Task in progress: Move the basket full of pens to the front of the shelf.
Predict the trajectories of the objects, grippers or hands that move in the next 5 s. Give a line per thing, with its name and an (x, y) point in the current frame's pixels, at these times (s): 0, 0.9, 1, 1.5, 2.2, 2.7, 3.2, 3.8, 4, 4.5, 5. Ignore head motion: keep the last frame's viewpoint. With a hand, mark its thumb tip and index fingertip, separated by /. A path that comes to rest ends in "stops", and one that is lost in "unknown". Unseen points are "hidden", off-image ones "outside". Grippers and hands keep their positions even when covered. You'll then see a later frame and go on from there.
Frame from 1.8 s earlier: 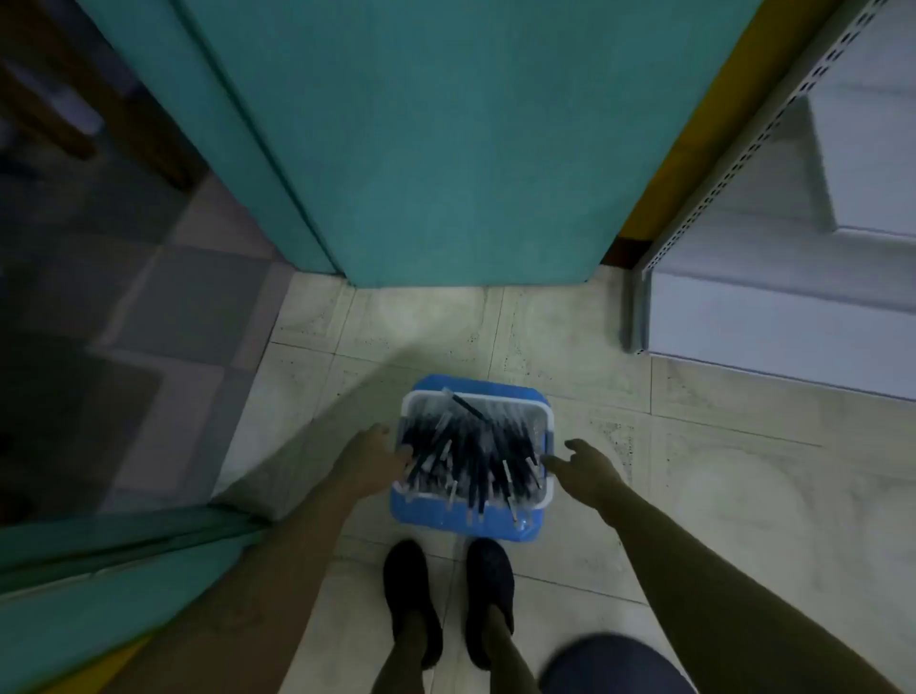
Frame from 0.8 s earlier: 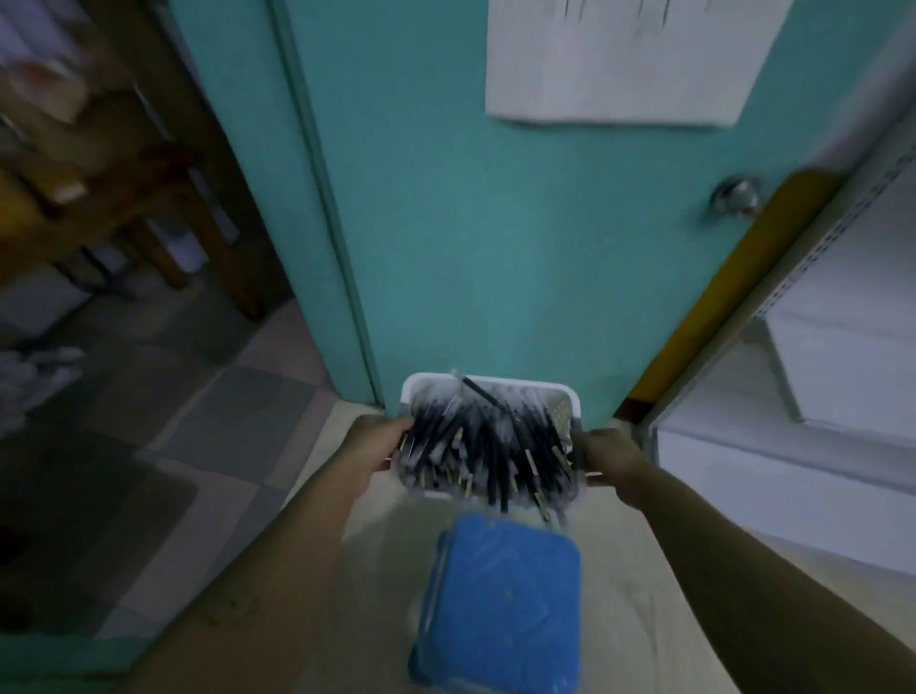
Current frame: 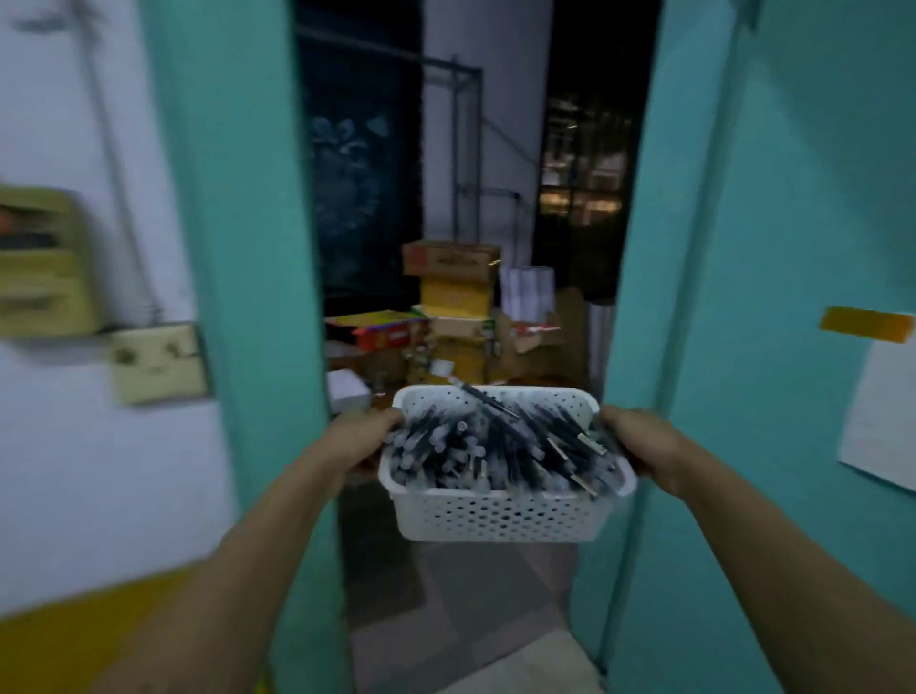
right hand: (596, 419)/(592, 439) outside unknown

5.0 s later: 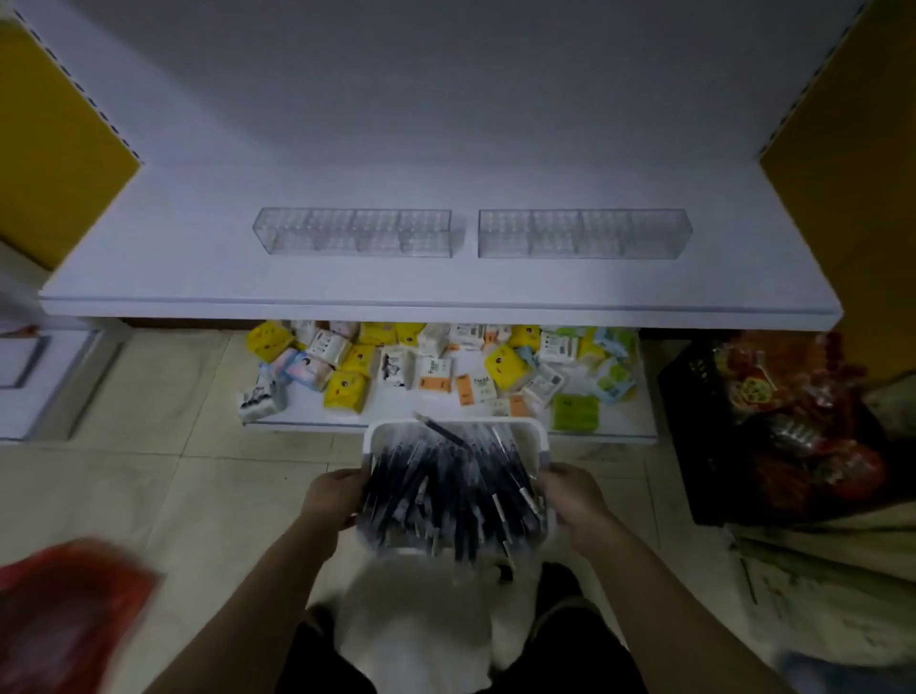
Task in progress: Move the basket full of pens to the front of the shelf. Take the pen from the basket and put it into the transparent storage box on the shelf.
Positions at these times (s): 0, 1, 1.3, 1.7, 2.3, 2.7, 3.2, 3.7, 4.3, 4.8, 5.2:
white basket full of pens: (455, 486) (446, 455) (431, 465) (438, 470) (442, 479) stops
black pen with clear cap: hidden hidden hidden hidden hidden hidden hidden hidden (438, 462) (415, 408) (375, 345)
black pen with clear cap: hidden hidden hidden hidden hidden hidden hidden hidden (456, 470) (438, 405) (412, 333)
left hand: (370, 477)/(374, 489) (401, 443)/(404, 451) (381, 456)/(382, 459) (385, 459)/(387, 462) (410, 467)/(408, 472) (412, 471)/(409, 476) (420, 462)/(416, 460) (450, 478)/(454, 475) (439, 467)/(440, 464) (407, 411)/(410, 413) (357, 359)/(361, 355)
right hand: (539, 473)/(531, 489) (489, 445)/(491, 454) (472, 467)/(475, 470) (477, 467)/(478, 471) (470, 473)/(470, 477) (474, 475)/(474, 479) (462, 469)/(470, 463) (451, 490)/(455, 479) (451, 475)/(454, 481) (427, 419)/(422, 421) (384, 366)/(378, 369)

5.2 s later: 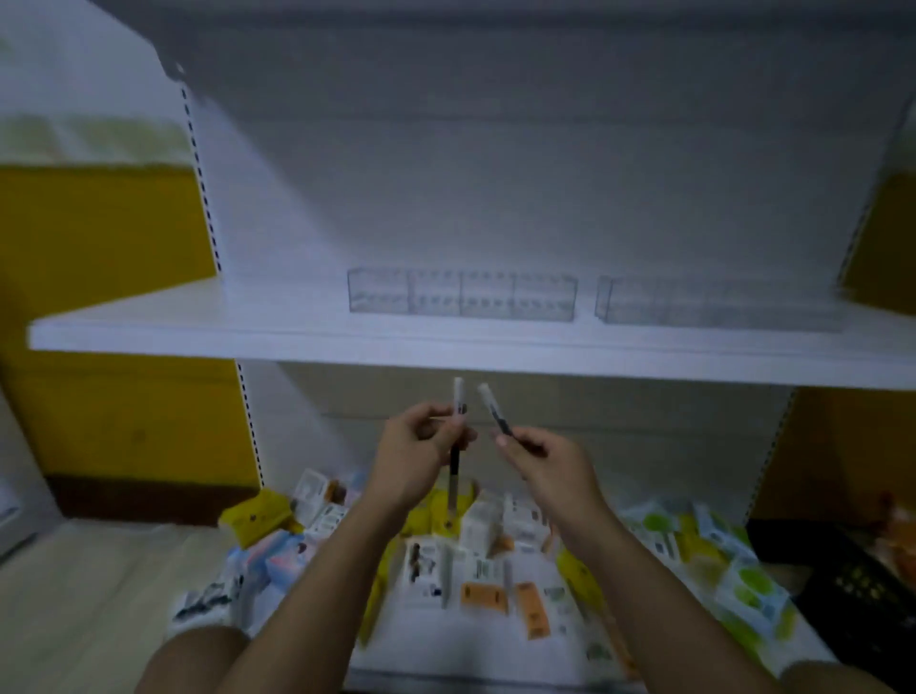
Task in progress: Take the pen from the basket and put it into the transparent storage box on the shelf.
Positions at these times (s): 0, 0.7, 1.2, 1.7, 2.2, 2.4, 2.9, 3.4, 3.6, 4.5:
black pen with clear cap: (455, 446) (373, 230) (364, 228) (366, 259) (370, 267) (368, 265) (365, 256) (365, 256) hidden hidden
black pen with clear cap: (508, 434) (423, 229) (393, 226) (385, 267) (384, 268) (385, 263) (379, 256) (379, 256) hidden hidden
left hand: (458, 420)/(462, 418) (369, 190)/(353, 140) (356, 191)/(344, 148) (367, 223)/(356, 182) (374, 237)/(374, 195) (372, 238)/(365, 187) (412, 306)/(412, 281) (506, 590)/(495, 561) (513, 671)/(496, 647) outside
right hand: (497, 434)/(489, 438) (402, 193)/(417, 163) (375, 181)/(383, 142) (377, 226)/(371, 190) (384, 232)/(378, 183) (382, 234)/(384, 168) (429, 306)/(425, 254) (528, 598)/(526, 563) outside/(525, 683) outside

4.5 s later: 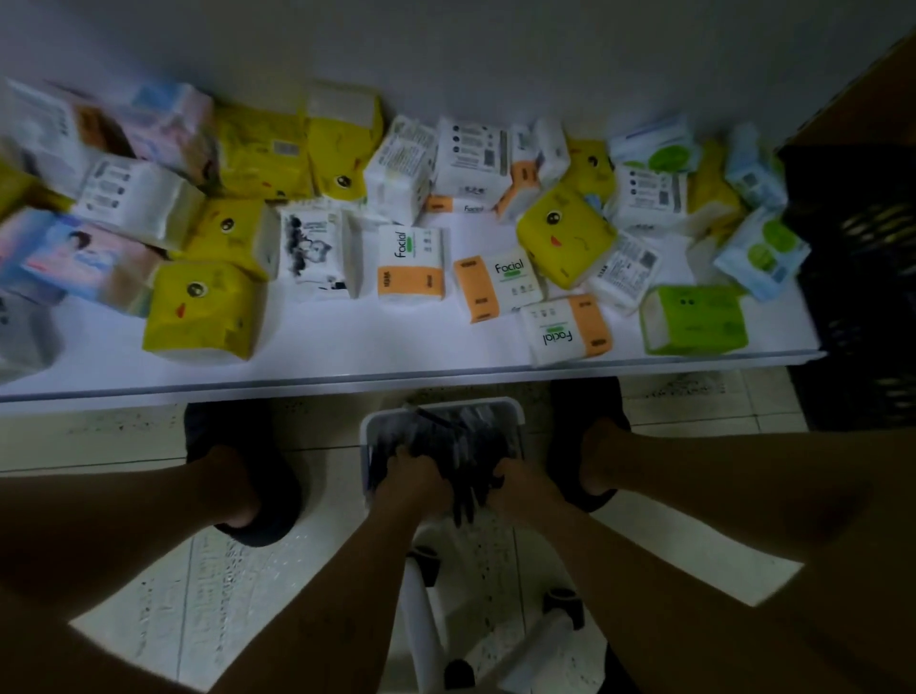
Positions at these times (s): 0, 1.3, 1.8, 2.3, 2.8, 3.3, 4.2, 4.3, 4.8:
left hand: (452, 481)/(432, 467) (431, 467)/(426, 482) (402, 469)/(405, 475) (419, 458)/(423, 443) (428, 425)/(427, 438) (414, 407)/(407, 414) unknown
right hand: (495, 485)/(498, 502) (497, 475)/(505, 492) (500, 478)/(500, 457) (497, 489)/(482, 482) (495, 478)/(488, 475) (491, 447)/(490, 459) unknown

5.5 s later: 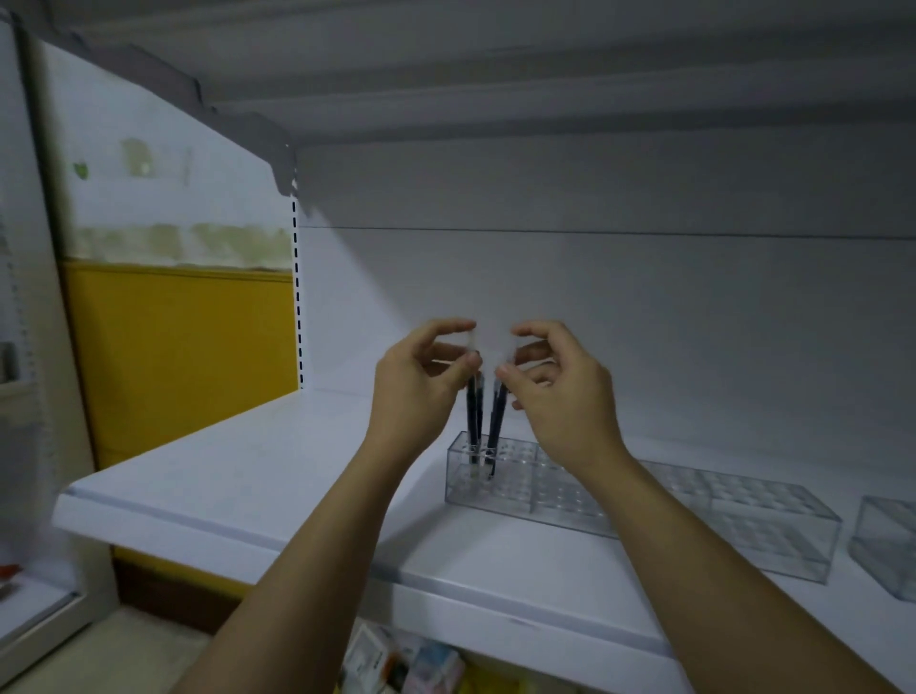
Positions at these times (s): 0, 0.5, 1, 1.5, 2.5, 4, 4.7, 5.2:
black pen with clear cap: (472, 398) (472, 418) stops
black pen with clear cap: (501, 401) (491, 422) stops
left hand: (477, 355)/(475, 326) (473, 401)/(478, 351) (475, 409)/(469, 346) (472, 442)/(458, 389) outside outside outside outside
right hand: (496, 360)/(507, 329) (498, 418)/(492, 340) (496, 435)/(501, 334) (512, 458)/(526, 391) outside outside outside outside

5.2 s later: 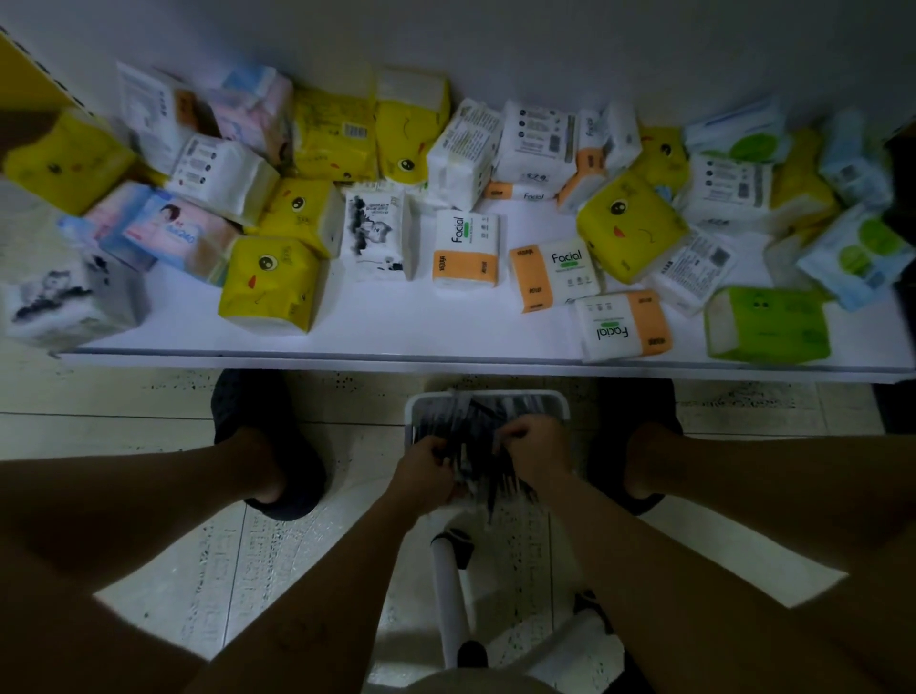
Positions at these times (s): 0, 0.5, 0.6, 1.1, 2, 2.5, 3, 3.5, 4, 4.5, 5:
black pen with clear cap: (452, 458) (457, 399) (457, 388) (356, 232) hidden hidden hidden hidden hidden hidden hidden
black pen with clear cap: (497, 455) (503, 424) (493, 408) (455, 256) hidden hidden hidden hidden hidden hidden hidden
left hand: (450, 465)/(457, 450) (447, 401)/(468, 430) (450, 388)/(467, 403) (313, 150)/(367, 225) unknown
right hand: (509, 440)/(499, 446) (496, 381)/(492, 399) (484, 366)/(480, 382) (410, 168)/(402, 118) unknown

